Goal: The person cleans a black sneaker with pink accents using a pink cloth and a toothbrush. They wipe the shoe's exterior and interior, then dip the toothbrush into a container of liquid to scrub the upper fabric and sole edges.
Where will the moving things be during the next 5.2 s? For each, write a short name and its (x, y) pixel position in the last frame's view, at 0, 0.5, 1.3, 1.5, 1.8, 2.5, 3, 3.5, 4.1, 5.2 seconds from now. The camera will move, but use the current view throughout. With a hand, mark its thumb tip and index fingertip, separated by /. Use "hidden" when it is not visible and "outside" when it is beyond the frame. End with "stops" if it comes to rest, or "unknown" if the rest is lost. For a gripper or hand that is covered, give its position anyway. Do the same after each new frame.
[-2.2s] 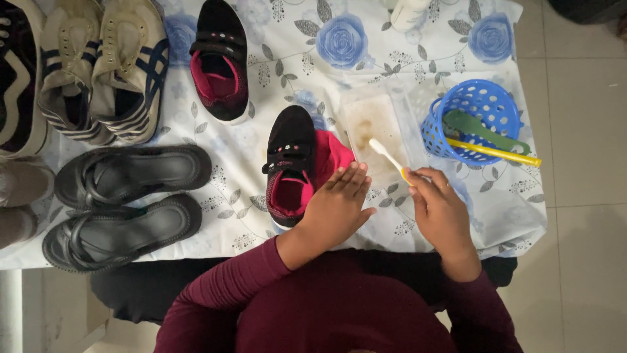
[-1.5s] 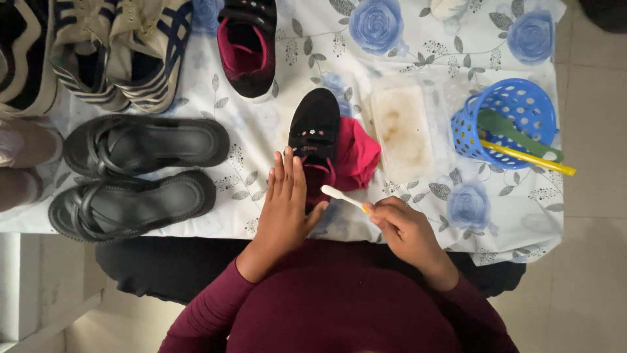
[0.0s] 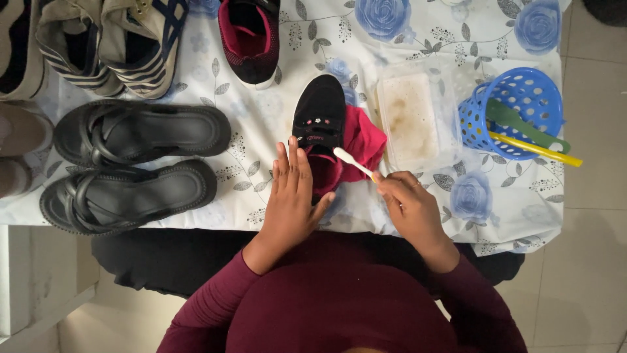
yellow and white toothbrush: (375, 176) (373, 198) (368, 197) (362, 204) (359, 206) (347, 187) (339, 182) (338, 182) (339, 187) (355, 194)
left hand: (335, 195)/(302, 150) (334, 202)/(295, 152) (328, 203)/(285, 150) (331, 211)/(285, 149) (330, 212)/(284, 146) (325, 203)/(269, 142) (326, 206)/(265, 144) (328, 208)/(272, 142) (329, 206)/(282, 143) (329, 207)/(284, 145)
right hand: (383, 188)/(378, 188) (379, 208)/(378, 206) (374, 206)/(373, 205) (370, 210)/(367, 212) (367, 212)/(361, 213) (360, 196)/(356, 196) (349, 189)/(344, 188) (357, 192)/(337, 183) (351, 196)/(338, 190) (364, 199)/(353, 192)

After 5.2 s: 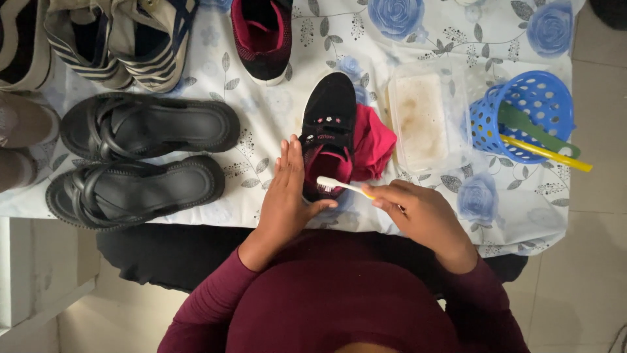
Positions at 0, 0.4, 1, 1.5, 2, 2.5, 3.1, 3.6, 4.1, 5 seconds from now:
yellow and white toothbrush: (367, 194) (356, 192) (349, 180) (427, 150) (424, 138) stops
pink cloth: (373, 141) (373, 141) (373, 141) (373, 141) (373, 141) (372, 147) (370, 174) (359, 182) (370, 170) (371, 171)
left hand: (338, 206)/(296, 143) (337, 210)/(295, 143) (335, 201)/(293, 144) (340, 204)/(302, 145) (340, 205)/(303, 145) (337, 205)/(303, 146) (337, 200)/(320, 151) (336, 201)/(314, 149) (339, 204)/(303, 146) (340, 199)/(310, 150)
right hand: (375, 199)/(364, 192) (359, 202)/(353, 194) (360, 193)/(346, 183) (437, 181)/(436, 153) (384, 188)/(379, 167) (369, 187)/(371, 186) (351, 179)/(359, 176) (369, 168)/(369, 173) (358, 183)/(344, 184) (378, 175)/(365, 173)

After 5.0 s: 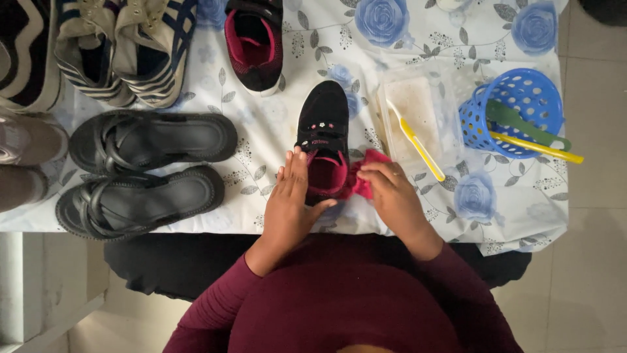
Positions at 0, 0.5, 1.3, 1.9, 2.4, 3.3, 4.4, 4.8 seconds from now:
yellow and white toothbrush: (412, 137) (412, 137) (412, 137) (419, 143) (417, 147) (429, 153) (427, 160) (427, 160)
pink cloth: (364, 174) (378, 161) hidden hidden (392, 190) stops
left hand: (336, 202)/(303, 155) (383, 216)/(374, 170) (408, 221)/(401, 154) (410, 219)/(401, 156) (405, 216)/(400, 156) (399, 212)/(400, 155) (389, 211)/(399, 156) (386, 210)/(399, 156)
right hand: (372, 177)/(358, 175) (374, 182)/(372, 162) (374, 212)/(372, 147) (432, 167)/(426, 140) (435, 181)/(424, 162) (433, 193)/(419, 185) (421, 207)/(405, 202) (414, 202)/(398, 197)

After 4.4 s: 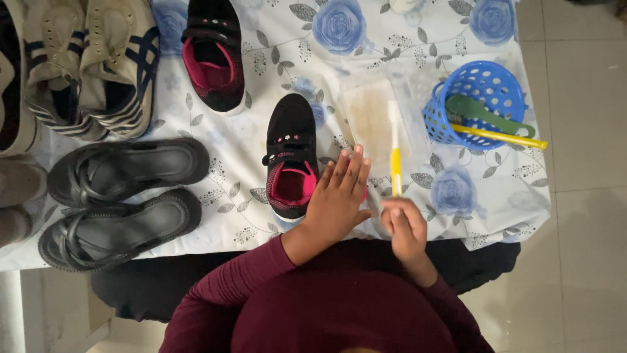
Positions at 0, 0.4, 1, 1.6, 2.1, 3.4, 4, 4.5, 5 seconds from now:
yellow and white toothbrush: (396, 161) (397, 161) (400, 159) (408, 161) (402, 163) (394, 161) (355, 184) (346, 188) (351, 190)
left hand: (368, 215)/(367, 160) (365, 214)/(368, 160) (363, 215)/(368, 160) (363, 217)/(368, 161) (362, 216)/(368, 160) (366, 218)/(369, 161) (364, 198)/(373, 194) (356, 200)/(359, 184) (275, 194)/(275, 174)
right hand: (396, 208)/(381, 205) (389, 203)/(374, 200) (396, 206)/(377, 200) (399, 205)/(380, 201) (394, 206)/(375, 203) (387, 206)/(370, 201) (362, 232)/(353, 220) (350, 194)/(342, 169) (360, 195)/(358, 182)

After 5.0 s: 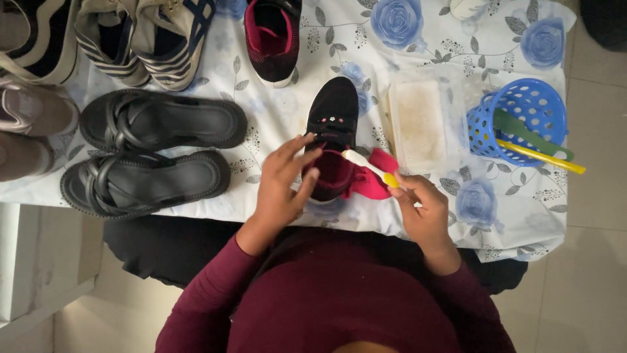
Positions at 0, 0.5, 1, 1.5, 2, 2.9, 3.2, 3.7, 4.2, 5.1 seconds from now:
yellow and white toothbrush: (389, 179) (392, 152) (385, 122) (385, 98) (379, 102) (388, 101) (386, 100) (385, 91) (378, 105) (403, 97)
left hand: (318, 169)/(322, 150) (352, 200)/(345, 175) (368, 197)/(349, 141) (365, 194)/(346, 141) (370, 194)/(344, 137) (368, 186)/(345, 142) (367, 185)/(344, 141) (367, 183)/(345, 142) (368, 181)/(345, 140) (366, 184)/(343, 131)
right hand: (395, 187)/(396, 174) (400, 161)/(399, 151) (395, 133)/(390, 118) (401, 111)/(393, 99) (397, 116)/(387, 107) (411, 114)/(397, 109) (408, 112)/(395, 107) (406, 110)/(393, 102) (400, 122)/(388, 117) (427, 110)/(413, 106)

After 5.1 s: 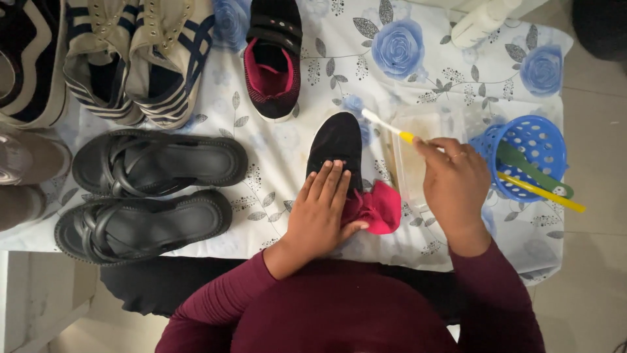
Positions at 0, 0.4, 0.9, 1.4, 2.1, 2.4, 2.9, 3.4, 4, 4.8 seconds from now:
yellow and white toothbrush: (408, 137) (375, 163) (384, 135) (374, 141) (363, 155) (359, 154) (403, 144) (412, 144) (405, 157) (410, 157)
left hand: (371, 227)/(347, 173) (371, 227)/(348, 172) (369, 226)/(348, 173) (369, 226)/(348, 174) (368, 224)/(348, 173) (367, 224)/(349, 173) (365, 219)/(347, 173) (364, 218)/(348, 173) (359, 216)/(349, 172) (362, 199)/(370, 194)
right hand: (432, 151)/(418, 147) (404, 174)/(385, 169) (406, 157)/(391, 145) (400, 167)/(383, 151) (389, 175)/(370, 160) (386, 169)/(366, 158) (431, 159)/(413, 153) (440, 161)/(422, 153) (430, 173)/(416, 168) (429, 174)/(417, 161)

